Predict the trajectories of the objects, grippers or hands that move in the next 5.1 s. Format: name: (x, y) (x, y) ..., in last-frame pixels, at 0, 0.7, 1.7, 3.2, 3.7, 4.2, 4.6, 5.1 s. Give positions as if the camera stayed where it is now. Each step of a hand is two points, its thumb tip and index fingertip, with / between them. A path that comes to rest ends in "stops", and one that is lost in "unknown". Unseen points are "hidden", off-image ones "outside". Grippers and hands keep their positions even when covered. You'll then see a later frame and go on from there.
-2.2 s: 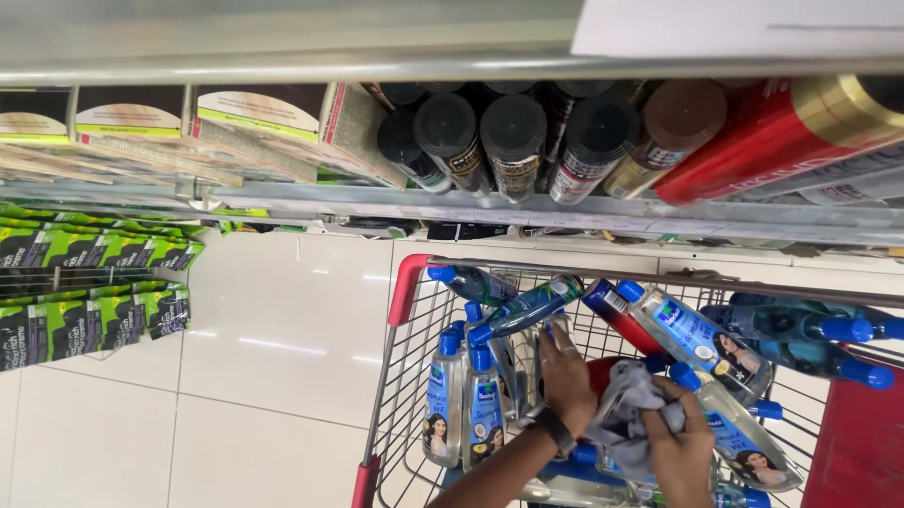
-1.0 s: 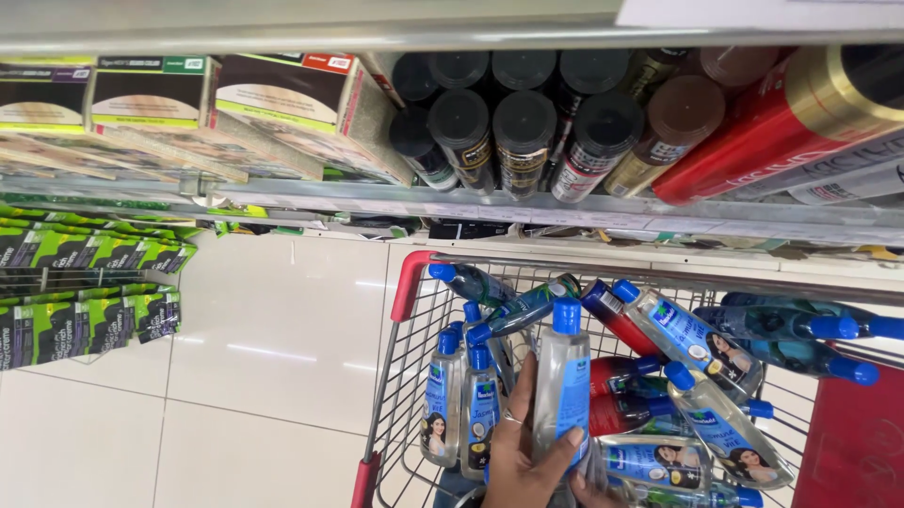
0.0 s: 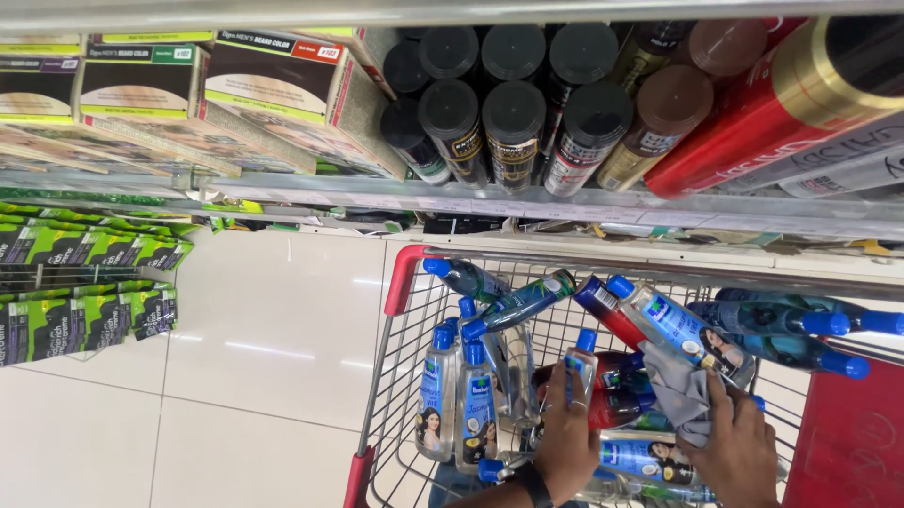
grey cleaning cloth: (678, 392) (641, 364) (586, 410) hidden hidden hidden hidden hidden
clear jasmine hair oil bottle with blue cap: (576, 388) (553, 361) stops
clear jasmine hair oil bottle with blue cap: hidden hidden (640, 385) (526, 358) hidden hidden hidden hidden
left hand: (587, 430)/(570, 370) (613, 453)/(620, 415) (604, 472)/(585, 407) (483, 364)/(500, 318) unknown
right hand: (679, 439)/(716, 371) (637, 392)/(663, 355) (581, 438)/(572, 402) unknown

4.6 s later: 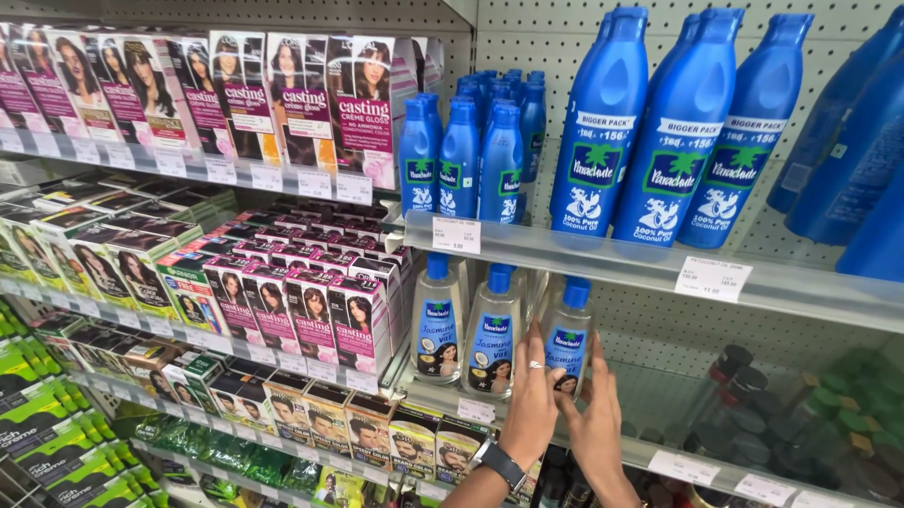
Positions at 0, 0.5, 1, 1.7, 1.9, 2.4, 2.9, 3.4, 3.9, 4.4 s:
clear jasmine hair oil bottle with blue cap: (565, 343) (568, 345) (566, 342) (561, 365) stops
left hand: (553, 372)/(533, 318) (538, 417)/(540, 341) (547, 409)/(542, 347) (562, 460)/(544, 399) outside/(571, 458) outside outside outside outside outside
right hand: (557, 396)/(599, 335) (560, 398)/(606, 336) (556, 395)/(618, 341) (573, 430)/(636, 377) (590, 502)/(634, 452) outside outside outside outside outside

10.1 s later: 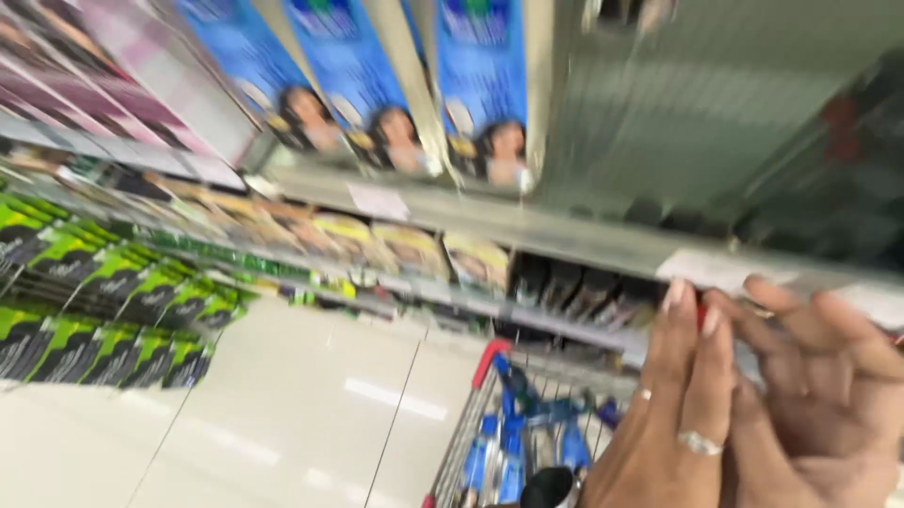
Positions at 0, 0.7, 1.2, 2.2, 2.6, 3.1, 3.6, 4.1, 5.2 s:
grey cleaning cloth: hidden outside outside outside outside outside (611, 485) outside hidden
clear jasmine hair oil bottle with blue cap: hidden outside outside outside outside outside outside outside (687, 382)
left hand: (720, 412)/(706, 328) outside outside outside outside outside outside/(562, 502) outside/(546, 479) (647, 413)/(632, 297)
right hand: (725, 378)/(820, 300) outside outside outside/(648, 500) outside outside outside/(599, 481) outside unknown

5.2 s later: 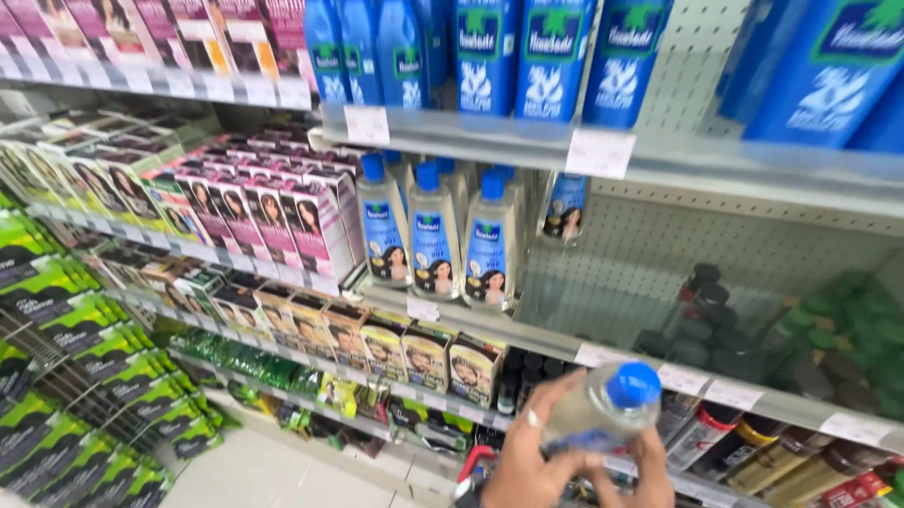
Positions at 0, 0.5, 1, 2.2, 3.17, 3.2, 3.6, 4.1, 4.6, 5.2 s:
clear jasmine hair oil bottle with blue cap: (600, 412) (587, 257) (572, 247) (560, 223) (559, 210) (559, 210) (559, 209) (562, 210) (553, 211) hidden
left hand: (590, 455)/(577, 380) (584, 298)/(559, 240) (562, 282)/(542, 222) (553, 299)/(542, 237) (549, 297)/(540, 233) (549, 298)/(540, 234) (551, 299)/(546, 240) (557, 302)/(549, 242) (571, 341)/(564, 286) outside

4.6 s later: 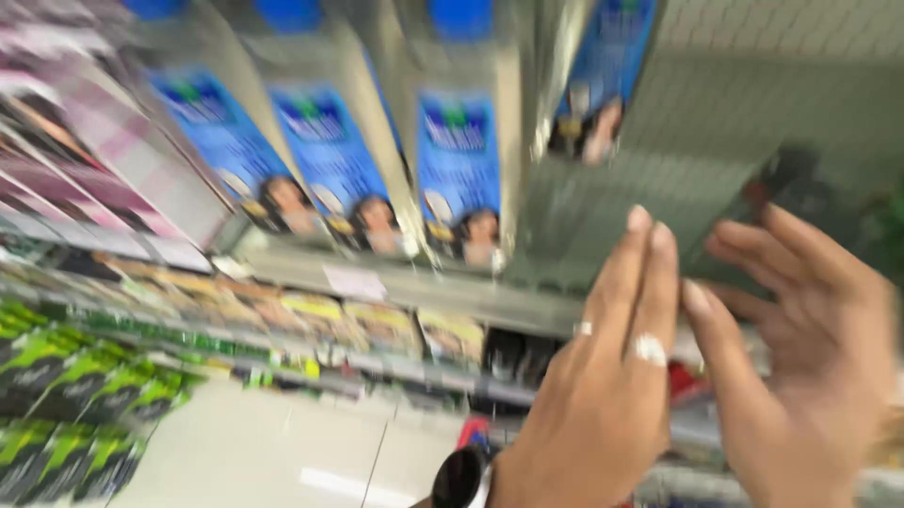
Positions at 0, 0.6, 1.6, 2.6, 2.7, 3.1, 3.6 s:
left hand: (639, 339)/(632, 246) outside outside outside outside outside outside
right hand: (680, 303)/(762, 223) outside outside outside outside outside outside

